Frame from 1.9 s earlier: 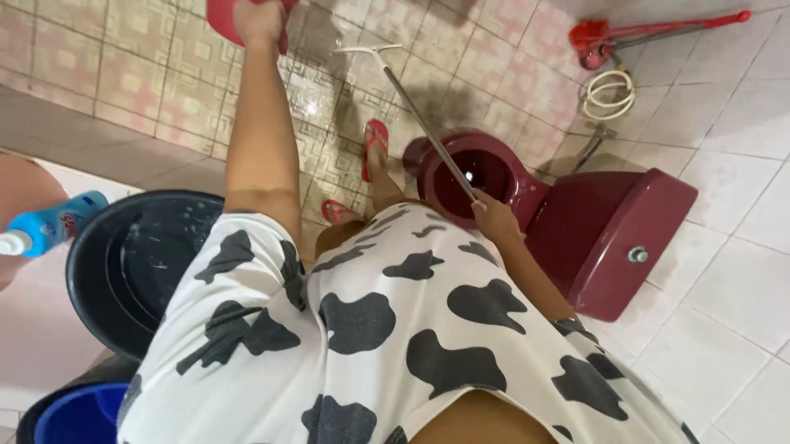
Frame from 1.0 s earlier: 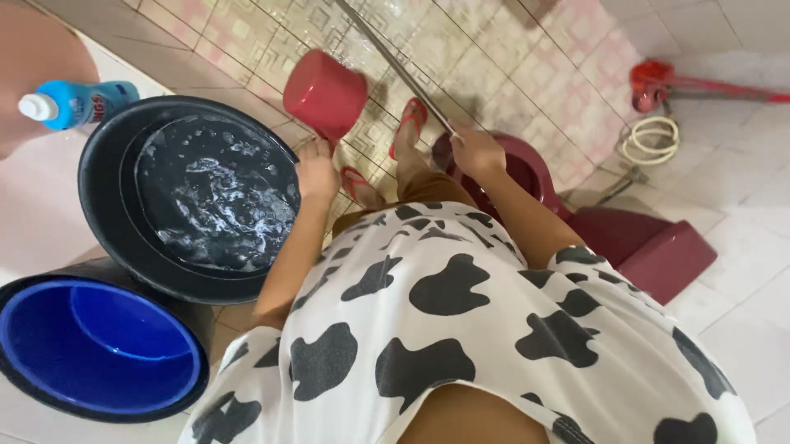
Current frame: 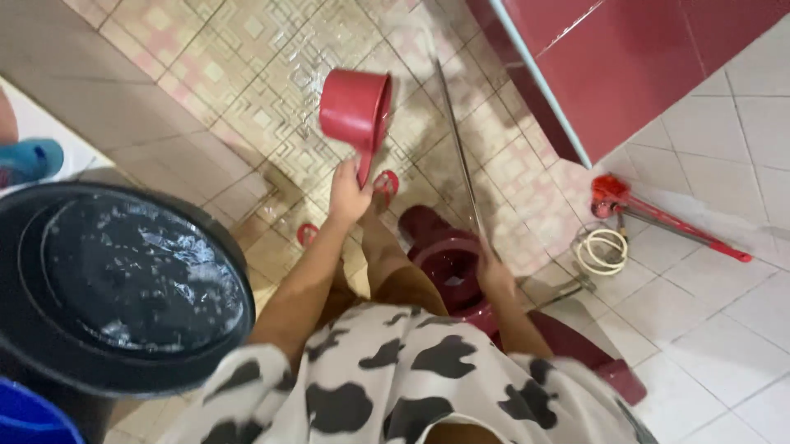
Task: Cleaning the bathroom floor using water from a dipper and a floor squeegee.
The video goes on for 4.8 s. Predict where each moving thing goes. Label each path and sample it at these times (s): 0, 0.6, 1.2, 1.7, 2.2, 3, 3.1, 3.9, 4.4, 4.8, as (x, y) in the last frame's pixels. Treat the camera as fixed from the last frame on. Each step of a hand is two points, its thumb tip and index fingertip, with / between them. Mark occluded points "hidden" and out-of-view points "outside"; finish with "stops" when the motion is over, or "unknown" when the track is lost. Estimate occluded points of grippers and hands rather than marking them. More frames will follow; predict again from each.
red plastic water dipper: (355, 111) (360, 137) (409, 163) (321, 175) (289, 180) (313, 203) (303, 205) (313, 276) (178, 295) (157, 297)
long-handled floor squeegee: (458, 146) (461, 63) (500, 252) (392, 139) (339, 129) (358, 143) (340, 123) (402, 313) (294, 224) (301, 216)
left hand: (366, 180)/(360, 167) (362, 204)/(354, 187) (386, 228)/(383, 210) (327, 244)/(321, 231) (305, 250)/(295, 236) (314, 270)/(307, 254) (305, 272)/(298, 254) (317, 333)/(307, 325) (234, 345)/(213, 342) (211, 340)/(190, 344)
right hand: (478, 252)/(482, 230) (471, 115)/(476, 105) (513, 357)/(519, 336) (423, 203)/(425, 185) (404, 217)/(394, 191) (398, 222)/(400, 197) (369, 181)/(369, 152) (422, 398)/(428, 378) (329, 275)/(325, 252) (353, 281)/(345, 258)

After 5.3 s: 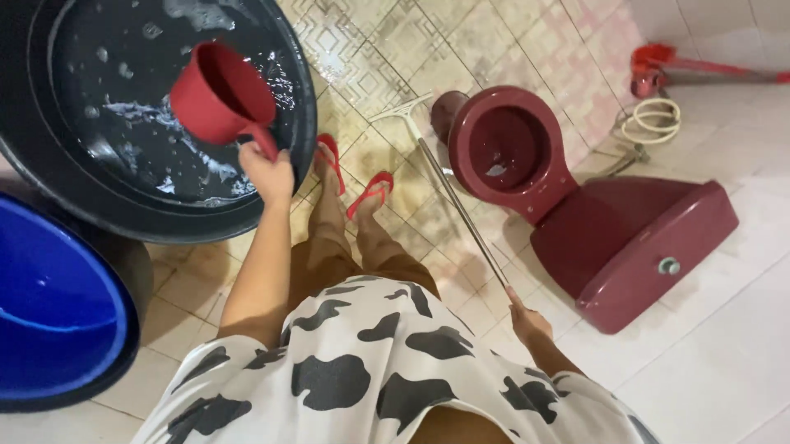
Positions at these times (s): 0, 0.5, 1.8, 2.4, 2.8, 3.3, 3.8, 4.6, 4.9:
red plastic water dipper: (223, 96) (214, 101) outside outside outside outside outside (150, 180) (155, 168)
long-handled floor squeegee: (460, 207) (398, 84) (589, 96) (670, 66) (670, 61) (647, 149) outside (335, 56) (325, 60)
left hand: (283, 152)/(263, 149) (268, 158)/(245, 145) outside (611, 0)/(601, 2) (510, 4)/(498, 6) (537, 25)/(530, 22) (373, 67)/(369, 84) (151, 186)/(166, 198) (131, 157)/(137, 161)
right hand: (509, 305)/(508, 284) (434, 176)/(433, 165) (548, 186)/(550, 176) (617, 147)/(623, 132) (628, 141)/(622, 137) (610, 224)/(611, 215) (536, 111)/(530, 89) (320, 120)/(316, 126) (315, 125)/(319, 123)

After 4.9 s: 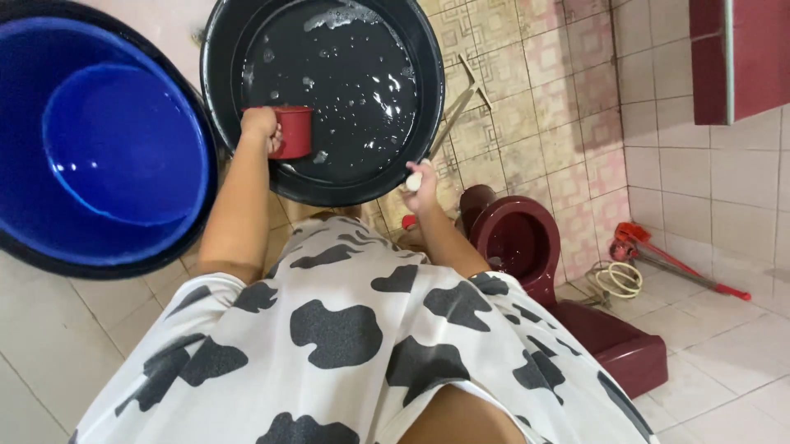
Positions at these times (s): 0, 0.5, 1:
red plastic water dipper: (284, 132) (263, 84) (287, 16)
left hand: (272, 116)/(277, 121) (270, 53)/(266, 62) (273, 47)/(274, 53)
right hand: (415, 163)/(418, 163) (409, 178)/(409, 177) (396, 178)/(396, 177)

